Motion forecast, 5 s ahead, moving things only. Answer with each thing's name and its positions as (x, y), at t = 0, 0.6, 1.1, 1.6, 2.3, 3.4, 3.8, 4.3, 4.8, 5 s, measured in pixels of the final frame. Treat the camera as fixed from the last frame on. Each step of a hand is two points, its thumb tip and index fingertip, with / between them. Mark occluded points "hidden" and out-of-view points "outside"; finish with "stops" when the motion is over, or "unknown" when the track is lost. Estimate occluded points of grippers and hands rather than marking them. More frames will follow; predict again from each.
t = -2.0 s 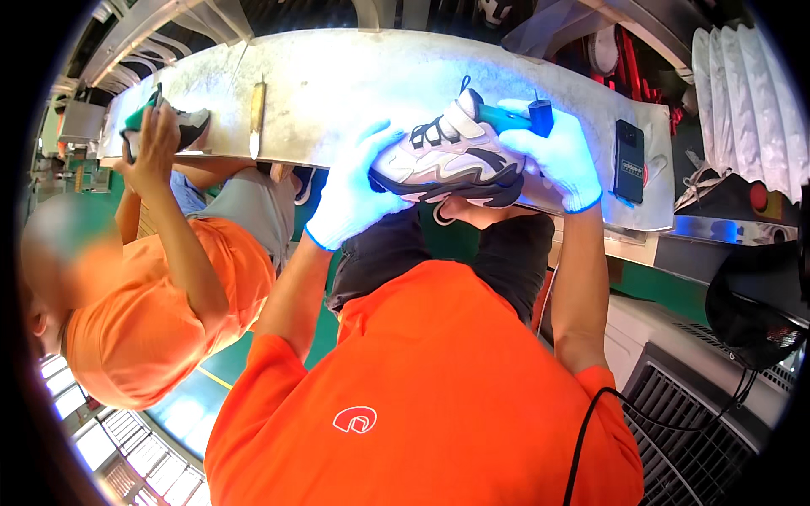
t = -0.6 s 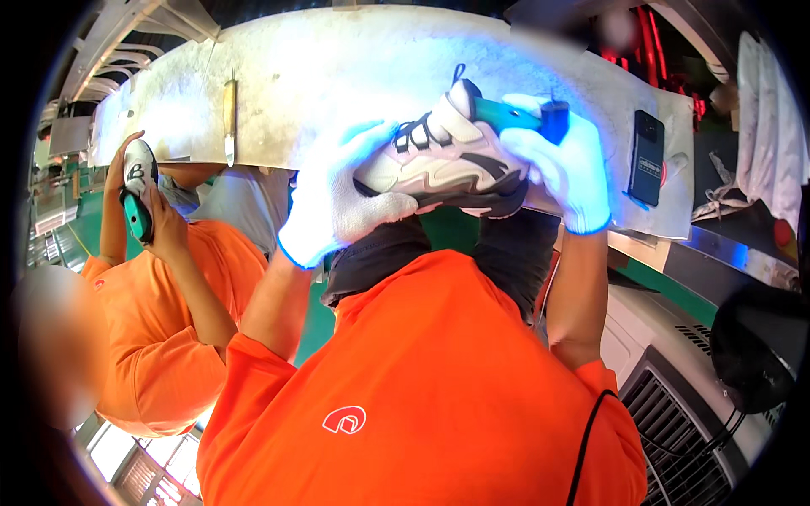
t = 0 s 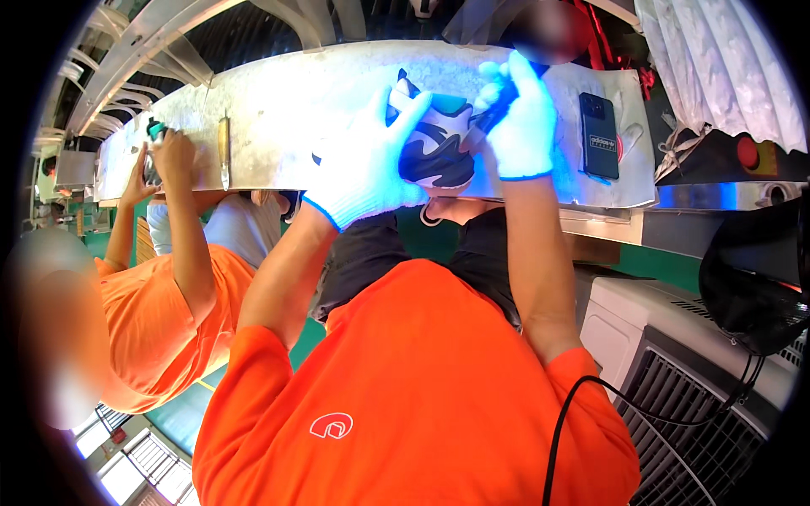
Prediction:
white and black sneaker on green last: (430, 142) (419, 142) (424, 144) (426, 147) (424, 172) (418, 170) (400, 158) (398, 176) stops
black-handled knife: (496, 108) (486, 117) (493, 114) (517, 114) (529, 130) stops
left hand: (415, 186)/(426, 95) (427, 184)/(431, 100) (433, 193)/(436, 109) (435, 196)/(435, 119) (424, 217)/(420, 152) (437, 208)/(419, 148) (357, 201)/(299, 144) (371, 227)/(328, 159) (370, 229)/(339, 166) (365, 236)/(340, 162)
right hand: (515, 57)/(497, 67) (530, 87)/(490, 100) (532, 75)/(493, 96) (504, 125)/(535, 108) (446, 218)/(445, 178) (424, 208)/(435, 169) (431, 186)/(443, 141) (428, 209)/(435, 170) (423, 217)/(431, 176) (425, 214)/(429, 176)

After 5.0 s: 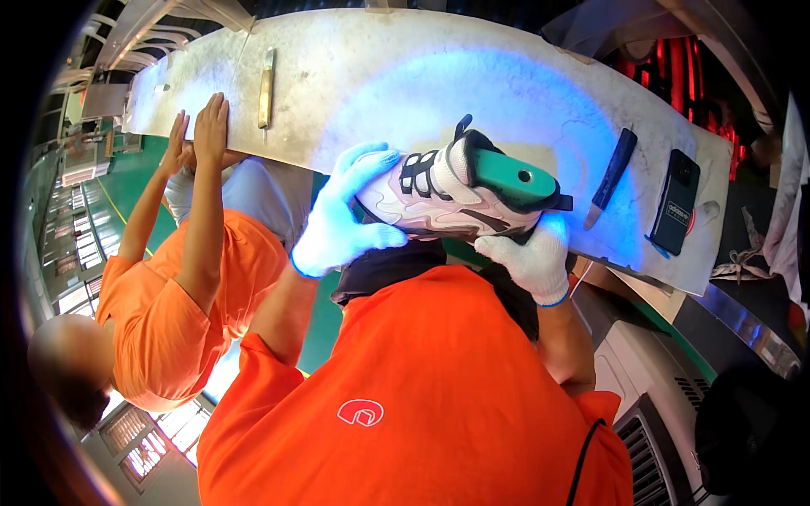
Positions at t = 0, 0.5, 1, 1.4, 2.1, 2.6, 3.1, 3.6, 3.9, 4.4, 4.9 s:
white and black sneaker on green last: (456, 192) (467, 184) (473, 180) (482, 172) (483, 186) (448, 191) (447, 201) (522, 125) (517, 117) stops
black-handled knife: (611, 176) (611, 176) (611, 176) (611, 176) (611, 176) (611, 176) (611, 176) (632, 141) (589, 171) (558, 187) (607, 180)
left hand: (404, 248)/(391, 156) (416, 235)/(403, 140) (441, 224)/(419, 135) (465, 223)/(440, 129) (452, 229)/(451, 126) (444, 231)/(451, 151) (448, 234)/(449, 157) (499, 157)/(488, 53) (467, 154)/(486, 69) (464, 149)/(478, 63) (473, 151)/(477, 62)
right hand: (475, 243)/(490, 198) (482, 236)/(518, 176) (485, 226)/(497, 186) (485, 228)/(507, 169) (486, 243)/(507, 189) (471, 244)/(518, 208) (471, 246)/(491, 197) (583, 142)/(632, 130) (567, 171)/(595, 155) (539, 185)/(550, 184) (581, 163)/(609, 151)

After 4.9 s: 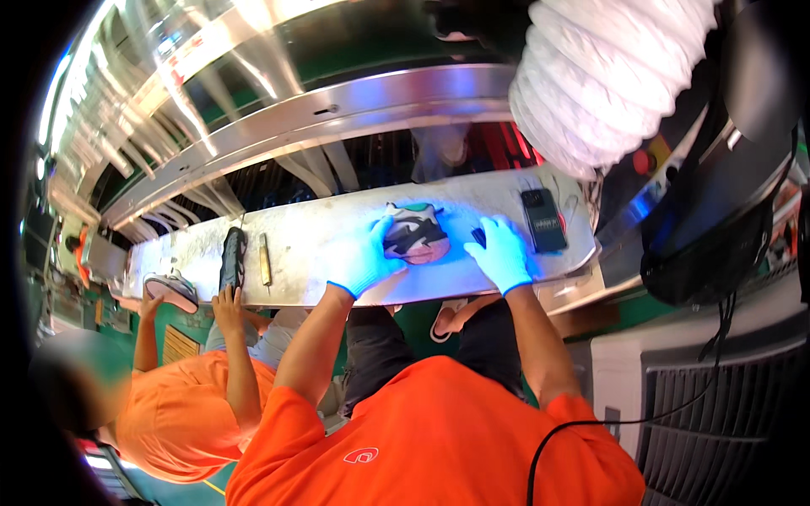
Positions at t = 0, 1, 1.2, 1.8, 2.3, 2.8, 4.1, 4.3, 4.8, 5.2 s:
white and black sneaker on green last: (413, 234) (401, 274) (404, 275) (401, 252) (407, 263) (413, 187) hidden hidden hidden hidden
black-handled knife: (480, 238) (488, 257) stops
left hand: (398, 264)/(382, 213) (372, 263)/(348, 222) (375, 258)/(355, 227) (366, 242)/(357, 229) (365, 245)/(359, 245) (366, 251)/(357, 243) (374, 254)/(366, 247) (375, 253)/(367, 248) (383, 249)/(375, 245) (380, 239)/(381, 232)
right hand: (468, 243)/(483, 226) (422, 314)/(430, 257) (420, 316)/(431, 259) (429, 259)/(431, 247) (433, 252)/(419, 250) (467, 175)/(440, 167) (423, 173)/(440, 155) (426, 151)/(449, 136) (447, 136)/(454, 133) (414, 202)/(413, 196)

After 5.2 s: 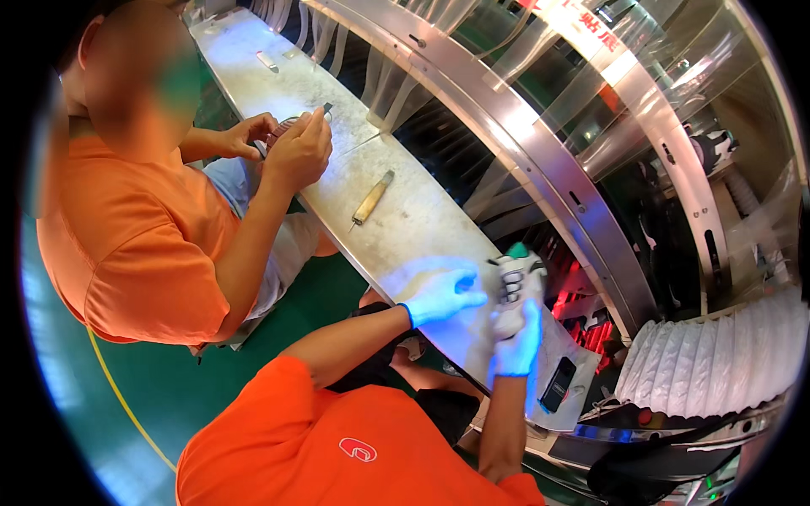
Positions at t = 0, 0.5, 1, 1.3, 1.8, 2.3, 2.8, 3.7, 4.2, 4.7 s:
white sneaker upper on green last: (514, 288) (454, 300) (448, 302) (442, 304) (427, 309) (506, 318) (512, 355) (502, 365) stops
black sole with pink tread: hidden (654, 217) (638, 264) (486, 347) (472, 350) (506, 365) (494, 404) (484, 402) stops
left hand: (481, 299)/(478, 289) (453, 339)/(448, 291) (443, 334)/(440, 288) (438, 333)/(429, 281) (389, 359)/(411, 333) (495, 348)/(511, 331) (503, 378)/(511, 360) (481, 406)/(472, 391) stops
right hand: (526, 305)/(522, 295) (640, 244)/(666, 238) (612, 305)/(623, 298) (448, 395)/(463, 386) (441, 387)/(477, 378) (485, 395)/(504, 383) (510, 400)/(522, 379) (476, 405)/(496, 400) stops

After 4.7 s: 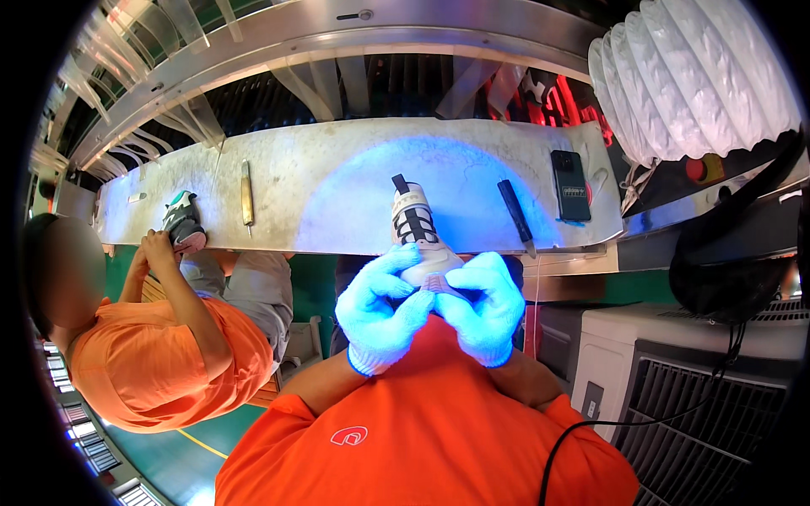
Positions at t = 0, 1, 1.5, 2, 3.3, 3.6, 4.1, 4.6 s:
white sneaker upper on green last: (418, 235) (422, 234) (421, 230) (417, 231) (404, 231) (402, 232) (398, 230) (385, 223)
black sole with pink tread: (434, 286) (437, 295) (437, 291) (431, 290) (404, 285) (401, 282) (396, 277) (378, 266)
left hand: (431, 294)/(410, 292) (409, 278)/(411, 259) (418, 290)/(415, 249) (411, 296)/(408, 249) (380, 278)/(373, 243) (380, 281)/(369, 248) (379, 279)/(369, 244) (361, 264)/(349, 230)
right hand: (434, 295)/(449, 279) (412, 298)/(449, 235) (414, 293)/(451, 228) (407, 292)/(446, 232) (392, 300)/(425, 284) (391, 292)/(420, 272) (383, 289)/(412, 251) (369, 284)/(399, 244)

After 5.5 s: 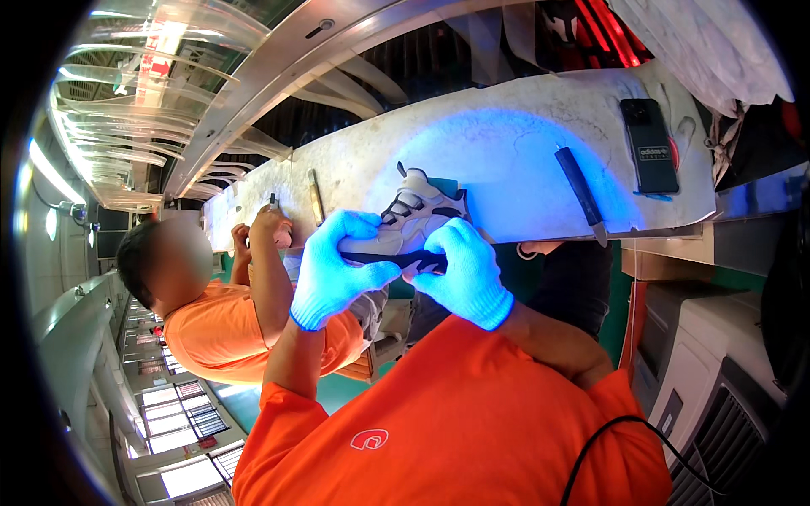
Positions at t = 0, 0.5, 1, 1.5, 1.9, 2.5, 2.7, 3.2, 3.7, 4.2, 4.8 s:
white sneaker upper on green last: (413, 218) (410, 217) (411, 210) (408, 209) (411, 203) (429, 231) (428, 231) (418, 233) (415, 235) (413, 234) (410, 227)
black sole with pink tread: (405, 261) (402, 258) (401, 253) (396, 248) (383, 250) (422, 269) (419, 270) (414, 271) (408, 270) (408, 268) (416, 262)
left hand: (394, 273)/(372, 237) (378, 266)/(363, 232) (379, 263)/(364, 230) (370, 253)/(371, 215) (401, 233)/(377, 221) (408, 286)/(400, 232) (409, 287)/(404, 235) (384, 264)/(386, 224) (387, 288)/(388, 214) (388, 288)/(394, 217) (398, 282)/(397, 219)
right hand: (411, 276)/(432, 248) (409, 274)/(423, 237) (413, 265)/(425, 230) (409, 263)/(418, 222) (396, 257)/(401, 223) (434, 294)/(458, 261) (432, 295)/(455, 267) (424, 286)/(443, 260) (422, 283)/(424, 265) (421, 280)/(423, 258) (420, 279)/(425, 223)

